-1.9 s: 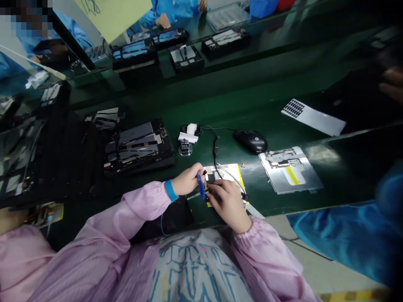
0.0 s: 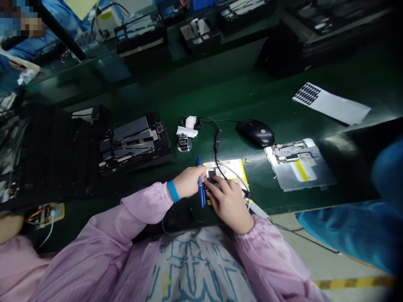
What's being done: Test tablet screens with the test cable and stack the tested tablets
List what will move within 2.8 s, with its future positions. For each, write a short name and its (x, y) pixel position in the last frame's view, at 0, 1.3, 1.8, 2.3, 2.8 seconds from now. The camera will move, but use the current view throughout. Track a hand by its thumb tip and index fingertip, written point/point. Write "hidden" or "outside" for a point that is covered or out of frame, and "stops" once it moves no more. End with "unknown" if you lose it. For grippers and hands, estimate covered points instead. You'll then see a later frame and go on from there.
blue marker pen: (201, 183) (201, 192) stops
left hand: (202, 181)/(202, 181) (200, 188)/(203, 190) stops
right hand: (209, 192)/(203, 181) (215, 197)/(210, 187) (214, 197)/(210, 185) (213, 197)/(210, 186) (211, 195)/(205, 183)

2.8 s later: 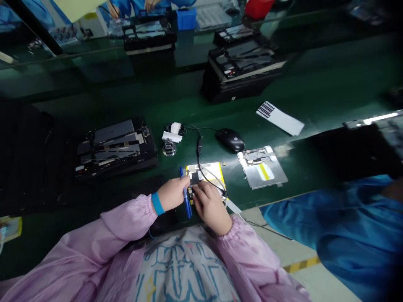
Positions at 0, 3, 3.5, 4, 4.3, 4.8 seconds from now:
black tablet screen: (165, 222) (114, 233) (115, 230) (115, 238) (115, 243) (117, 246)
blue marker pen: (186, 193) (82, 226) (76, 224) (81, 225) stops
stack of tablet screens: (246, 60) hidden (165, 86) (100, 125) (68, 163) (83, 167)
left hand: (184, 188)/(187, 192) (80, 218)/(81, 223) (78, 215)/(79, 221) (81, 218)/(81, 222) (82, 220)/(81, 224) (86, 221)/(82, 225)

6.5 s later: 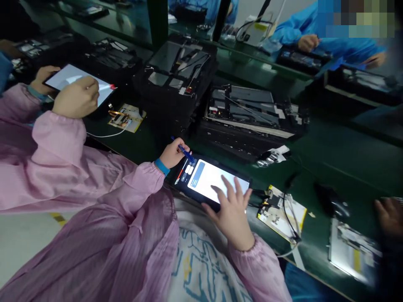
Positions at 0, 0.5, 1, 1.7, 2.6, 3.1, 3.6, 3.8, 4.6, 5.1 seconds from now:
black tablet screen: (211, 185) (212, 186) (214, 188) (212, 180) (215, 181) (219, 180) (220, 180) (218, 181) (220, 182) (219, 179)
left hand: (189, 150)/(182, 149) (190, 149)/(184, 149) (193, 152)/(188, 154) (193, 145)/(185, 147) (194, 147)/(185, 146) (194, 145)/(186, 145) (196, 143)/(187, 143) (196, 145)/(187, 143) (196, 145)/(187, 145) (194, 139)/(186, 143)
right hand: (206, 201)/(211, 188) (203, 203)/(203, 187) (202, 200)/(195, 189) (199, 180)/(202, 158) (252, 187)/(249, 190) (239, 220)/(240, 203) (212, 226)/(210, 198) (301, 189)/(288, 176) (332, 174)/(296, 158) (203, 186)/(206, 168)

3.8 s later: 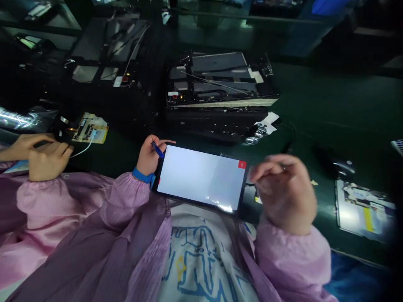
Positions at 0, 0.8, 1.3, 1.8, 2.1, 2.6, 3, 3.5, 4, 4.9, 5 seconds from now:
white USB test cable: (295, 230) (295, 230) (295, 230) (295, 230) (295, 230) (295, 230) (295, 230) (295, 230) (295, 230) (284, 187) (282, 181)
left hand: (168, 145)/(158, 146) (168, 145)/(159, 147) (162, 141)/(157, 146) (162, 140)/(157, 146) (164, 140)/(158, 146) (164, 142)/(158, 147) stops
right hand: (287, 178)/(270, 163) (323, 147)/(278, 135) (185, 190)/(183, 170) (255, 184)/(255, 178) (252, 195)/(262, 176) (236, 202)/(248, 173) (234, 202)/(246, 174) (236, 202)/(245, 174) (242, 204)/(253, 175) (259, 182)/(262, 174) (274, 173)/(277, 174)

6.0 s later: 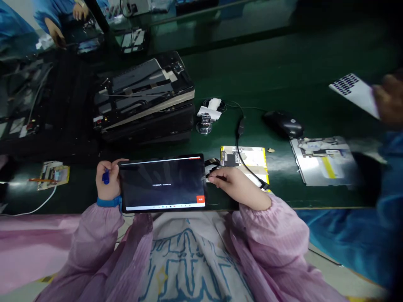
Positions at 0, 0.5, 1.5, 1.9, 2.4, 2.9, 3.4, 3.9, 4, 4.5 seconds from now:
black tablet screen: (164, 184) (164, 184) (162, 192) (163, 190) (162, 192) (161, 193) (159, 192) stops
blue marker pen: (106, 176) (108, 176) (108, 182) stops
white USB test cable: (210, 180) (209, 177) (203, 187) (203, 187) (203, 188) (205, 190) (206, 184) hidden hidden hidden
left hand: (118, 164)/(110, 169) (119, 163)/(111, 168) (116, 169)/(111, 174) (117, 169)/(111, 175) (118, 169)/(112, 175) (118, 170)/(112, 177) (118, 168)/(112, 175) stops
right hand: (209, 177)/(209, 183) (209, 177)/(209, 184) (204, 186)/(205, 194) (202, 189)/(205, 191) (200, 192)/(207, 193) (206, 196)/(204, 194) (210, 193)/(208, 180) (257, 186)/(264, 188) (253, 188)/(259, 191) (254, 183)/(263, 189)

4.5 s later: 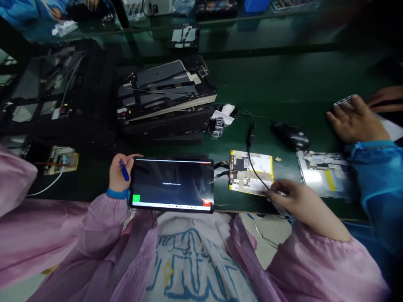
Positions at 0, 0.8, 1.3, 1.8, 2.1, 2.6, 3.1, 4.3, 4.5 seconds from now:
white USB test cable: hidden (231, 177) (232, 177) hidden hidden hidden hidden (262, 188) (262, 188)
black adapter cable: (252, 165) (223, 151) (226, 152) (219, 160) (219, 158) (220, 158) (224, 161) stops
right hand: (263, 186)/(271, 192) (220, 179)/(221, 178) (217, 181)/(222, 178) (216, 188)/(221, 186) (218, 193)/(215, 188) (218, 191)/(219, 189) (261, 141)/(273, 126) (186, 214)/(184, 209) (185, 214)/(184, 210)

